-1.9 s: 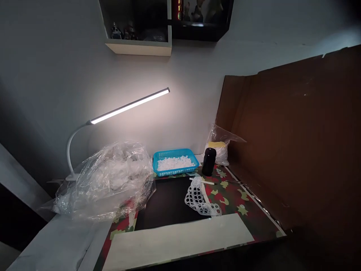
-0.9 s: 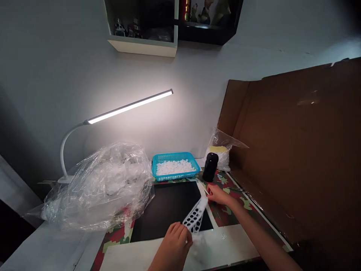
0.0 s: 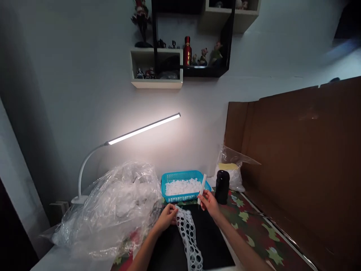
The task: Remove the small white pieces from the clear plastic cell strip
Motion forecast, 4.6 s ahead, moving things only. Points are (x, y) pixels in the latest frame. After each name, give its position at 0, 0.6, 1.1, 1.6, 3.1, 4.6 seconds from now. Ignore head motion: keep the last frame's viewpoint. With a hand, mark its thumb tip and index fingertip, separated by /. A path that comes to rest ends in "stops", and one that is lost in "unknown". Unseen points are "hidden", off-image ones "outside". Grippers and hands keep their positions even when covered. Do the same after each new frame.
clear plastic cell strip: (189, 237) (186, 245) (188, 246) (188, 249) (189, 249) (188, 252)
flat white stick tool: (202, 189) (206, 203) (206, 204) (204, 224) (202, 219) (215, 208)
left hand: (178, 208)/(174, 210) (179, 213)/(180, 213) (181, 216)/(177, 199) (180, 219)/(176, 199) (182, 221)/(178, 200) (182, 214)/(173, 202)
right hand: (199, 195)/(200, 194) (195, 201)/(194, 201) (199, 205)/(195, 206) (191, 220)/(189, 220) (191, 218)/(184, 212) (203, 204)/(199, 200)

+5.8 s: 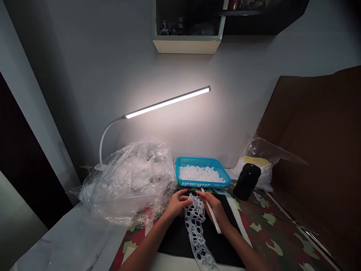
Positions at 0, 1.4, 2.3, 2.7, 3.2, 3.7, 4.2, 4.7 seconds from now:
clear plastic cell strip: (196, 230) (198, 234) (197, 235) (196, 235) (195, 236) (196, 237) (195, 237) (192, 237)
flat white stick tool: (211, 212) (220, 211) (222, 215) (218, 201) stops
left hand: (192, 202)/(187, 191) (197, 205)/(195, 199) (194, 209)/(192, 209) (193, 204)/(191, 206) (197, 208)/(193, 210) (197, 208)/(192, 210) (197, 208)/(194, 210) (198, 208)/(195, 209)
right hand: (202, 199)/(196, 192) (211, 196)/(209, 196) (219, 203)/(211, 198) (213, 204)/(210, 201) (214, 203)/(213, 204) (200, 207)/(199, 209) stops

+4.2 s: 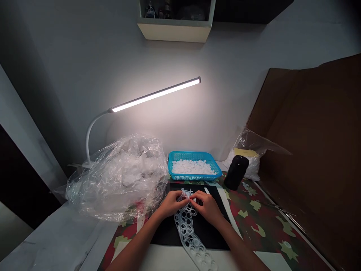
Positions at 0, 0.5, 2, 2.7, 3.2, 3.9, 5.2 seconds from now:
left hand: (189, 200)/(185, 202) (189, 200)/(187, 201) (187, 198)/(188, 201) (189, 200)/(187, 206) (187, 200)/(184, 205) (188, 198)/(184, 204) (188, 200)/(183, 209)
right hand: (192, 200)/(190, 200) (192, 201)/(190, 202) (199, 193)/(198, 194) (192, 201)/(190, 202) (194, 198)/(193, 199) (198, 192)/(198, 194) (190, 202)/(188, 203)

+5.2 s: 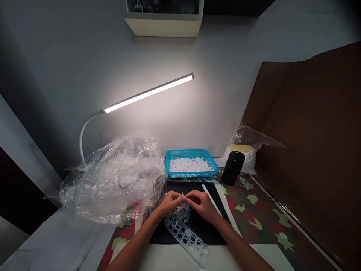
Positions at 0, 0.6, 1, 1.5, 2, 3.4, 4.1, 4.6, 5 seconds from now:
left hand: (186, 198)/(181, 208) (184, 198)/(181, 206) (185, 198)/(181, 205) (183, 197)/(179, 202) (182, 194)/(181, 201) (186, 198)/(182, 196) (186, 197)/(185, 197) stops
right hand: (187, 200)/(186, 201) (187, 200)/(186, 201) (188, 199)/(188, 200) (198, 187)/(199, 189) (191, 196)/(191, 197) (188, 196)/(185, 195) (191, 195)/(187, 194) (190, 197)/(187, 196) (190, 199)/(190, 199)

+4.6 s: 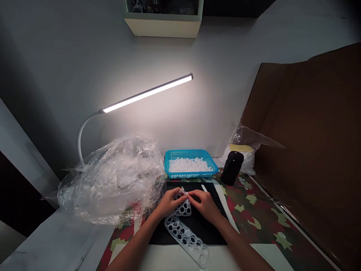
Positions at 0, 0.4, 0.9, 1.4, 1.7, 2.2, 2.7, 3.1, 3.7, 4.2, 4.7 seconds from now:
left hand: (187, 197)/(183, 199) (188, 198)/(185, 200) (185, 197)/(186, 194) (181, 191)/(176, 192) (181, 190)/(176, 192) (175, 187)/(178, 186) (186, 191)/(182, 194) (186, 193)/(180, 193) (187, 195)/(182, 194) (188, 197)/(182, 194) (189, 201)/(187, 195)
right hand: (190, 197)/(187, 197) (190, 200)/(190, 199) (194, 192)/(195, 193) (195, 187)/(195, 189) (196, 186)/(196, 188) (203, 182)/(204, 184) (193, 192)/(192, 190) (192, 194)/(191, 193) (191, 195)/(189, 194) (191, 197)/(190, 198) (191, 203)/(191, 203)

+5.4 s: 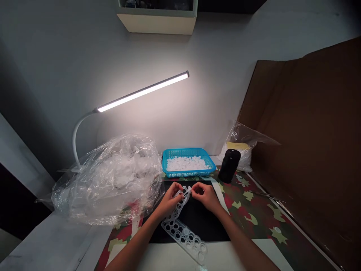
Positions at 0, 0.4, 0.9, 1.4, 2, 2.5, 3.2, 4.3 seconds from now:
clear plastic cell strip: (174, 227) (174, 226) (175, 226) (177, 219) stops
left hand: (184, 196)/(182, 191) (182, 193)/(186, 197) (183, 192)/(187, 191) (175, 182)/(176, 176) (174, 180)/(175, 175) (175, 181)/(174, 181) (175, 182)/(174, 182) (174, 186)/(172, 184)
right hand: (192, 192)/(192, 192) (194, 189)/(195, 190) (195, 186)/(195, 188) (183, 169)/(184, 169) (183, 169)/(183, 168) (181, 166)/(182, 164) (186, 181)/(185, 182) (187, 168)/(183, 164)

